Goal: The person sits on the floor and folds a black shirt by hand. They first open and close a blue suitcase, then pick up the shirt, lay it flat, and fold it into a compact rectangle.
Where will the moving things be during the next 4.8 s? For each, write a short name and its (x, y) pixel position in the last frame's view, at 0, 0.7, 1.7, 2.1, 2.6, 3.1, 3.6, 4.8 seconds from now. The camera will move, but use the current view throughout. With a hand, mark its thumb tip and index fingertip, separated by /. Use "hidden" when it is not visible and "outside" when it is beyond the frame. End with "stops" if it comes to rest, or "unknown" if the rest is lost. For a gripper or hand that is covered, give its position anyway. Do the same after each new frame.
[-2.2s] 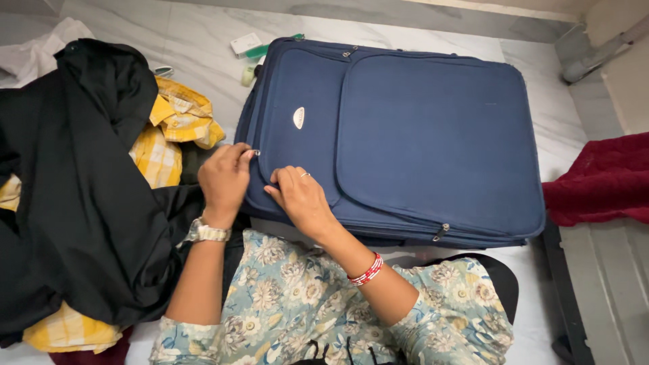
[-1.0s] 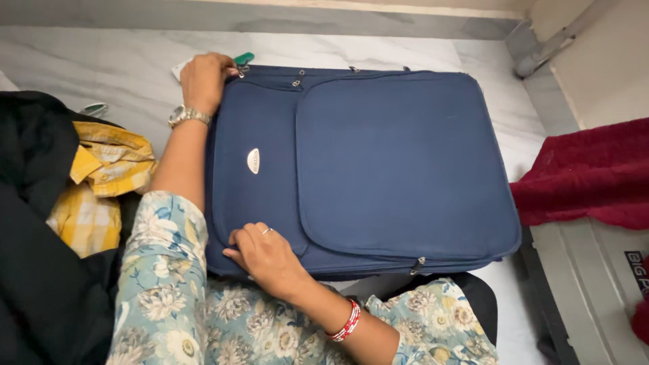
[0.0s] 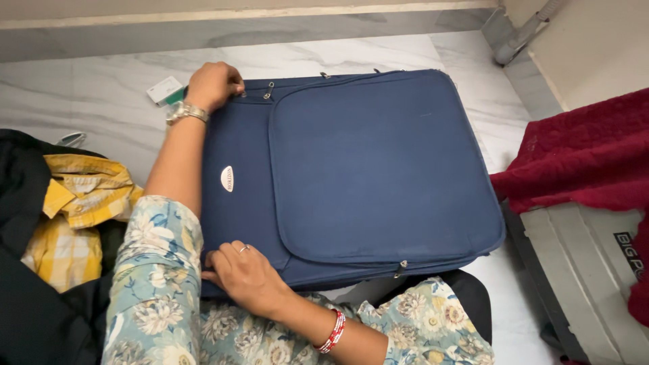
blue suitcase: (345, 177) (341, 172) (339, 208) (344, 245) (415, 180) (397, 113) (366, 63) (343, 101)
left hand: (244, 84)/(240, 87) (269, 72)/(267, 72) (187, 271)/(167, 254) (224, 278)/(177, 251) (316, 244)/(262, 194) (308, 190)/(256, 155) (288, 147)/(236, 119) (250, 164)/(209, 152)
right hand: (204, 275)/(213, 263) (213, 287)/(213, 253) (353, 235)/(358, 224) (473, 239)/(508, 213) (537, 221)/(571, 203) (491, 185)/(539, 137) (458, 126)/(504, 78) (389, 165)/(428, 135)

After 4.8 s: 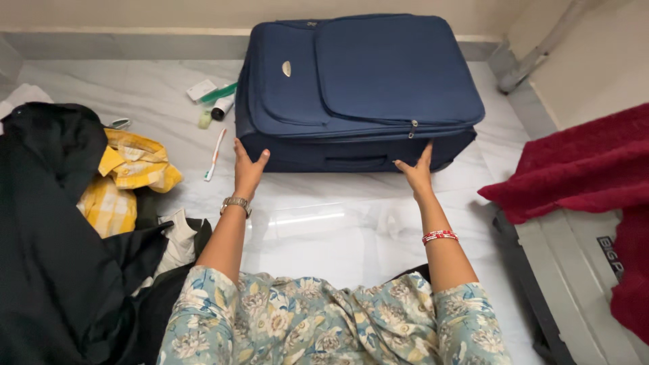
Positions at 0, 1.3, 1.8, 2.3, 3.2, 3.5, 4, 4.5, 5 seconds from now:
blue suitcase: (355, 91) (399, 53) (388, 79) stops
black shirt: (56, 243) (56, 243) (56, 243) (37, 243) (193, 267) (200, 253) (247, 245) (252, 246) (263, 239)
left hand: (269, 152)/(235, 138) (299, 134)/(285, 104) (202, 198)/(186, 179) (76, 255)/(23, 251) (285, 291)/(280, 289) (266, 259)/(262, 256) (231, 244)/(223, 218) (224, 231)/(226, 224) (263, 219)/(251, 192)
right hand: (396, 162)/(433, 137) (434, 126)/(457, 108) (329, 166)/(327, 155) (271, 239)/(261, 233) (275, 238)/(265, 233) (284, 231)/(282, 219) (338, 200)/(337, 193) (282, 259)/(291, 226) (293, 237)/(294, 215)

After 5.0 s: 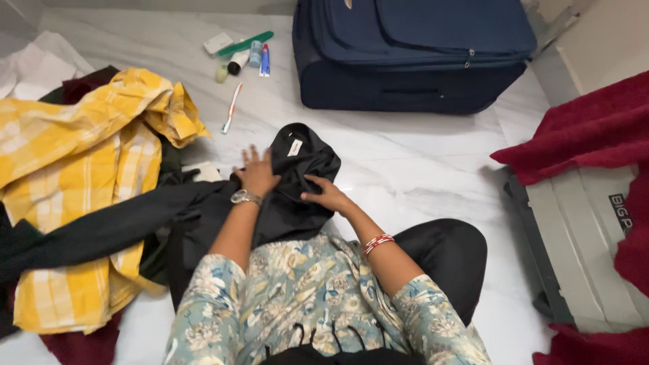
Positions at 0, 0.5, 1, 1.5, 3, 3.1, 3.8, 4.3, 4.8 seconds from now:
blue suitcase: (411, 43) (411, 43) (415, 8) (423, 8) (483, 55) (480, 56) (475, 51) (477, 54) (472, 62)
black shirt: (274, 198) (298, 190) (298, 190) (298, 190) (298, 190) (298, 190) (298, 190) (298, 190) (273, 185)
left hand: (276, 177)/(266, 150) (323, 100)/(303, 80) (335, 53)/(304, 43) (335, 48)/(302, 47) (369, 58)/(357, 55) (378, 53)/(361, 52) (379, 15)/(373, 21) (384, 66)/(376, 62) (255, 158)/(234, 150)
right hand: (305, 195)/(306, 174) (397, 104)/(402, 96) (503, 21)/(520, 14) (512, 33)/(530, 22) (495, 96)/(507, 78) (493, 97)/(503, 81) (444, 60)/(427, 31) (441, 46)/(431, 23) (394, 101)/(397, 71)

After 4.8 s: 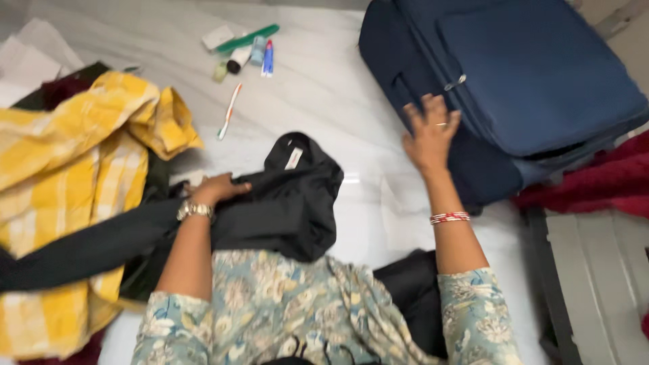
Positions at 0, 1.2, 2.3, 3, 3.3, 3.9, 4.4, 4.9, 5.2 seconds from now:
black shirt: (269, 208) (259, 199) (299, 186) (317, 171) (333, 163) (324, 169) (328, 190) (331, 185) (311, 171)
yellow plaid shirt: (71, 177) (71, 177) (71, 177) (58, 187) (65, 175) (53, 186) (78, 195) stops
left hand: (249, 184)/(229, 172) (222, 206)/(204, 202) (134, 242)/(92, 229) (157, 255)/(76, 248) (139, 252)/(62, 243) (128, 265)/(52, 257) (239, 206)/(231, 183) (267, 194)/(272, 173) (177, 174)/(178, 170)
right hand: (402, 136)/(406, 105) (331, 174)/(324, 158) (356, 188)/(355, 183) (203, 211)/(210, 186) (178, 222)/(180, 198) (262, 189)/(253, 175) (358, 181)/(356, 178) (310, 239)/(302, 219) (349, 226)/(348, 202)

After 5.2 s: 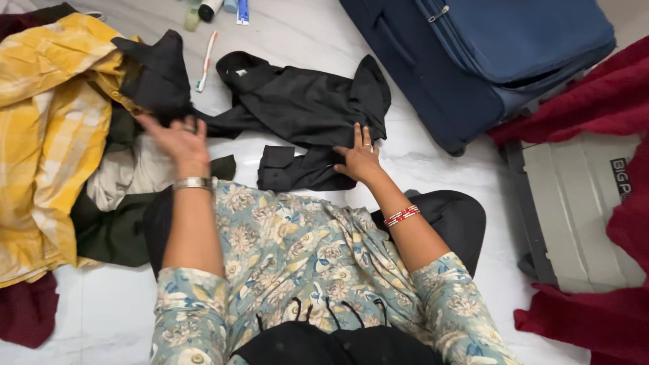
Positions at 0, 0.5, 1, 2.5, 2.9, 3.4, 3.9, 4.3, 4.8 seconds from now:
black shirt: (299, 109) (299, 111) (286, 122) (307, 121) (306, 123) (303, 149) (303, 142) stops
orange and white toothbrush: (206, 62) (206, 62) (206, 62) (206, 62) (206, 62) (206, 62) (206, 62) (206, 62) (219, 29)
left hand: (158, 115)/(157, 115) (283, 147)/(288, 120) (239, 120)/(236, 102) (50, 136)/(52, 96) (114, 78)/(104, 62) (253, 132)/(238, 106) (193, 89)/(192, 89) (184, 67)/(176, 63) (220, 52)/(215, 47)
right hand: (336, 170)/(335, 147) (330, 147)/(330, 140) (334, 155)/(331, 153) (589, 95)/(601, 102) (528, 84)/(531, 83) (387, 118)/(386, 106) (405, 195)/(400, 186) (415, 195)/(411, 181) (410, 91)/(411, 76)

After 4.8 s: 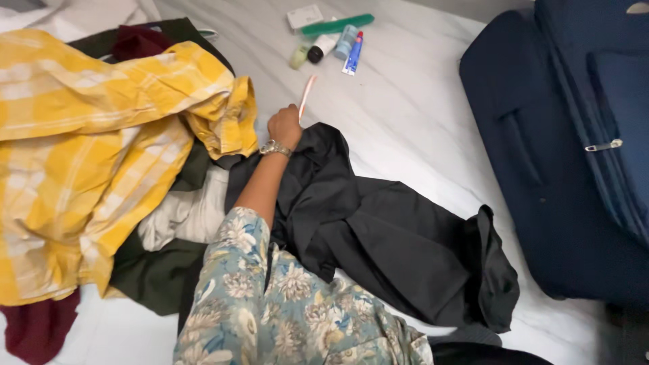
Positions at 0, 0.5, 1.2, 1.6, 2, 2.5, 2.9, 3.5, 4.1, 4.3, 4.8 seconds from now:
orange and white toothbrush: (304, 101) (320, 66) (296, 84) stops
yellow plaid shirt: (96, 152) (96, 152) (96, 152) (96, 152) (94, 160) (107, 150) (103, 137) (97, 255) stops
beige garment: (188, 213) (188, 213) (188, 213) (188, 213) (192, 219) (169, 226) (148, 221) (175, 209) stops
dark green garment: (157, 274) (157, 274) (157, 274) (157, 274) (139, 278) (151, 296) (136, 301) (121, 268) stops
left hand: (298, 123)/(295, 117) (308, 86)/(309, 83) (349, 168)/(348, 160) (160, 265)/(155, 258) (180, 232)/(118, 249) (144, 229)/(112, 210) (121, 223)/(92, 199) (179, 248)/(151, 261) (340, 323)/(330, 309) (335, 334)/(328, 320) (337, 312)/(322, 301)
right hand: (544, 315)/(549, 291) (550, 273)/(573, 252) (367, 209)/(378, 211) (314, 239)/(326, 230) (307, 264)/(307, 226) (319, 256)/(313, 223) (321, 255)/(314, 221) (341, 284)/(350, 281) (350, 325)/(362, 325) (352, 340)/(359, 336) (345, 358)/(353, 349)

